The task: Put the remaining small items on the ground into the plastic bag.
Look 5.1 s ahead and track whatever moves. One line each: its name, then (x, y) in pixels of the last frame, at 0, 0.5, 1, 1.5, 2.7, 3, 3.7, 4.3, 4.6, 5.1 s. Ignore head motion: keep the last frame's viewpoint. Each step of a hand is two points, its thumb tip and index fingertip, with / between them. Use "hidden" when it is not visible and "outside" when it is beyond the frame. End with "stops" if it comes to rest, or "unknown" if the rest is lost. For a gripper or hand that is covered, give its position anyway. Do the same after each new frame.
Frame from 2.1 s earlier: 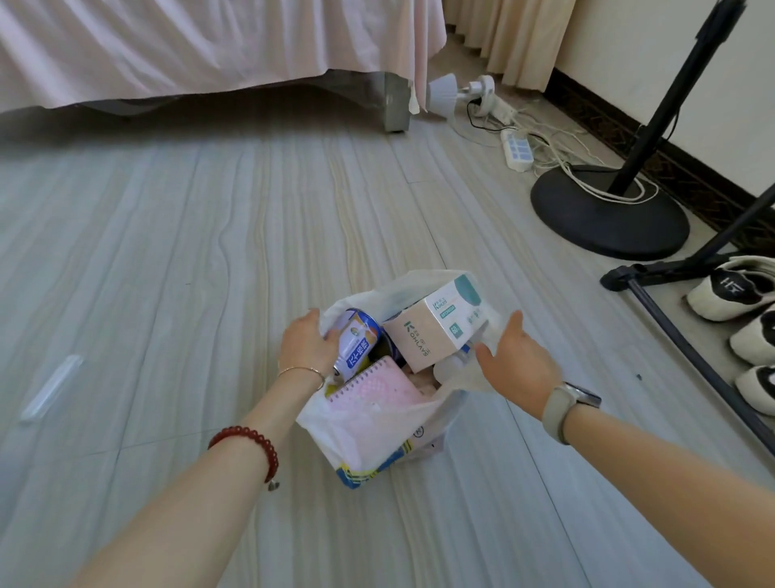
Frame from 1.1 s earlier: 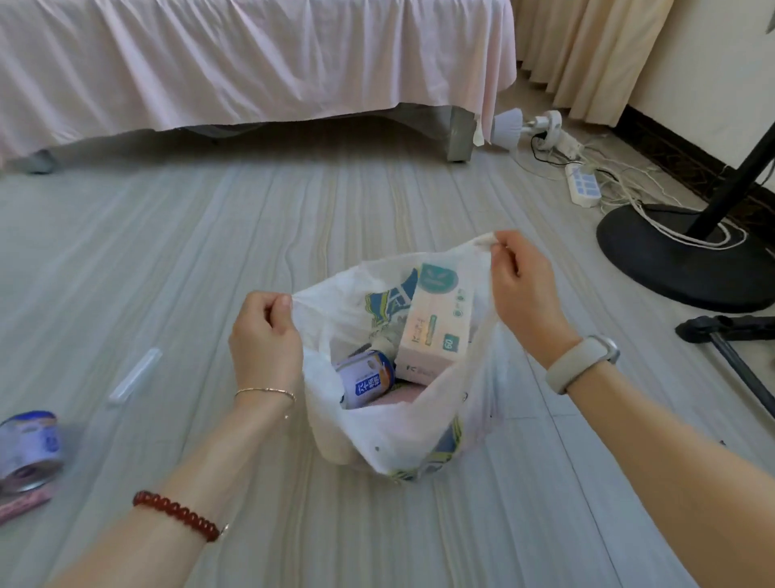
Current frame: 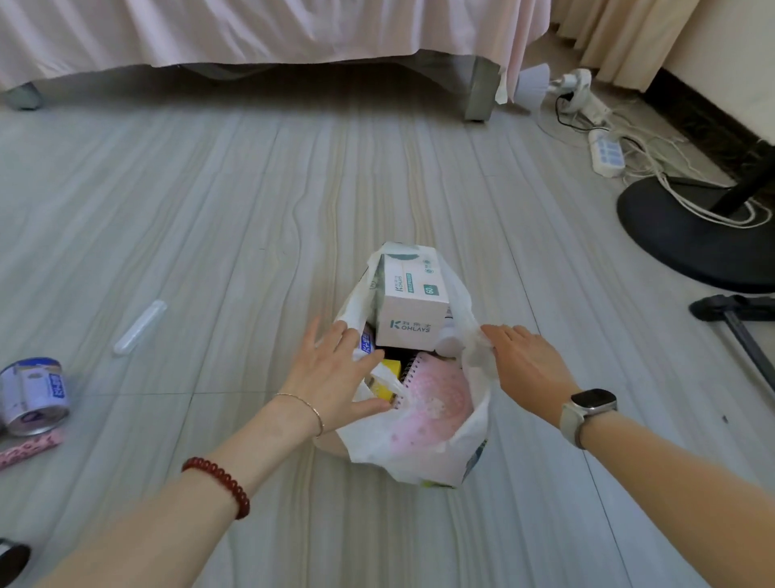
white plastic bag: (412, 370) (395, 371) (411, 365) stops
yellow toy figure: hidden hidden hidden outside (8, 437) (302, 320) (411, 358) (406, 359) (380, 376) (380, 376)
small dark jar: (10, 561) (10, 561) (10, 561) (10, 561) (150, 363) (399, 306) (434, 367) (438, 360) (438, 360) hidden
left hand: (384, 403)/(364, 371) (341, 383)/(324, 377) (58, 498)/(55, 460) outside (73, 430)/(64, 394) (343, 334)/(315, 274) (409, 383)/(392, 370) (405, 384)/(393, 355) (255, 320)/(259, 291) outside
right hand: (499, 345)/(480, 318) (470, 363)/(455, 342) (179, 470)/(156, 443) outside (126, 394)/(118, 333) (386, 315)/(389, 285) (438, 370)/(436, 348) (472, 390)/(461, 377) (322, 340)/(301, 322) (34, 409)/(68, 374)

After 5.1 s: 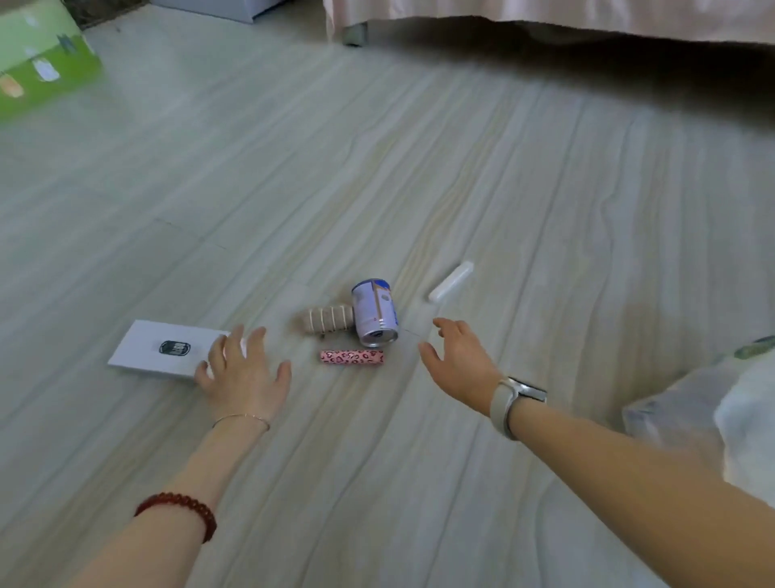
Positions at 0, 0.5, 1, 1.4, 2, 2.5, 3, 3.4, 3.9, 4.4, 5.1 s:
white plastic bag: (721, 418) (721, 418) (721, 418) (721, 418) (721, 418) (721, 418) outside outside (763, 466) (734, 434) (734, 434)
flat white smartband box: (172, 349) (184, 338) (318, 275) (662, 266) outside outside outside outside outside outside outside
lavender and blue can: (375, 312) (374, 306) (461, 327) outside outside outside stops
left hand: (283, 363)/(256, 331) (233, 310)/(172, 333) (360, 321)/(316, 276) outside/(690, 268) outside outside outside outside outside outside (367, 366)/(337, 327)
right hand: (420, 339)/(434, 314) (360, 316)/(395, 298) (456, 336)/(474, 306) outside outside outside outside outside outside outside (459, 316)/(462, 297)

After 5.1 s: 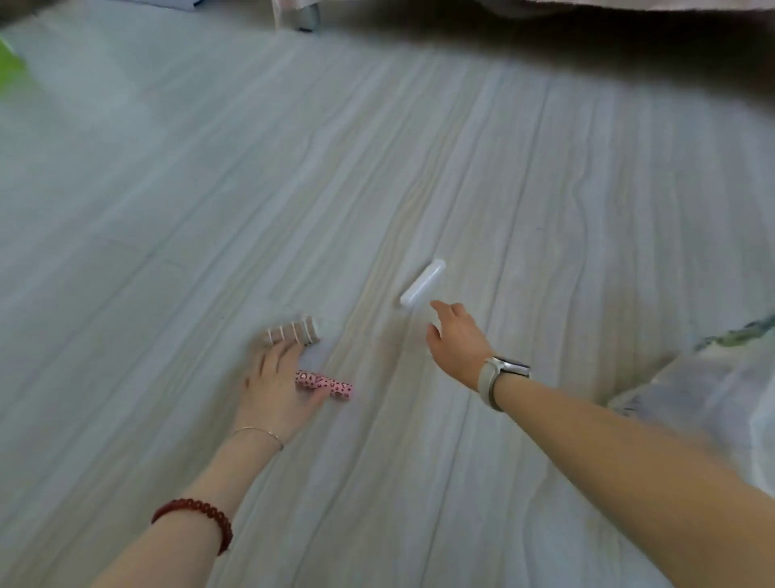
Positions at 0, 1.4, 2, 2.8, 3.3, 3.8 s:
white plastic bag: (714, 400) (714, 400) (714, 400) (742, 432) (729, 431) (711, 422)
clear plastic tube: (423, 282) outside outside hidden hidden hidden
spool of brown twine: (291, 332) (594, 281) outside outside outside hidden
pink leopard-print tube: (323, 384) (561, 271) outside outside outside outside
left hand: (334, 385)/(300, 344) (629, 287)/(573, 250) outside outside outside outside/(771, 356)
right hand: (430, 322)/(433, 300) outside outside outside outside outside

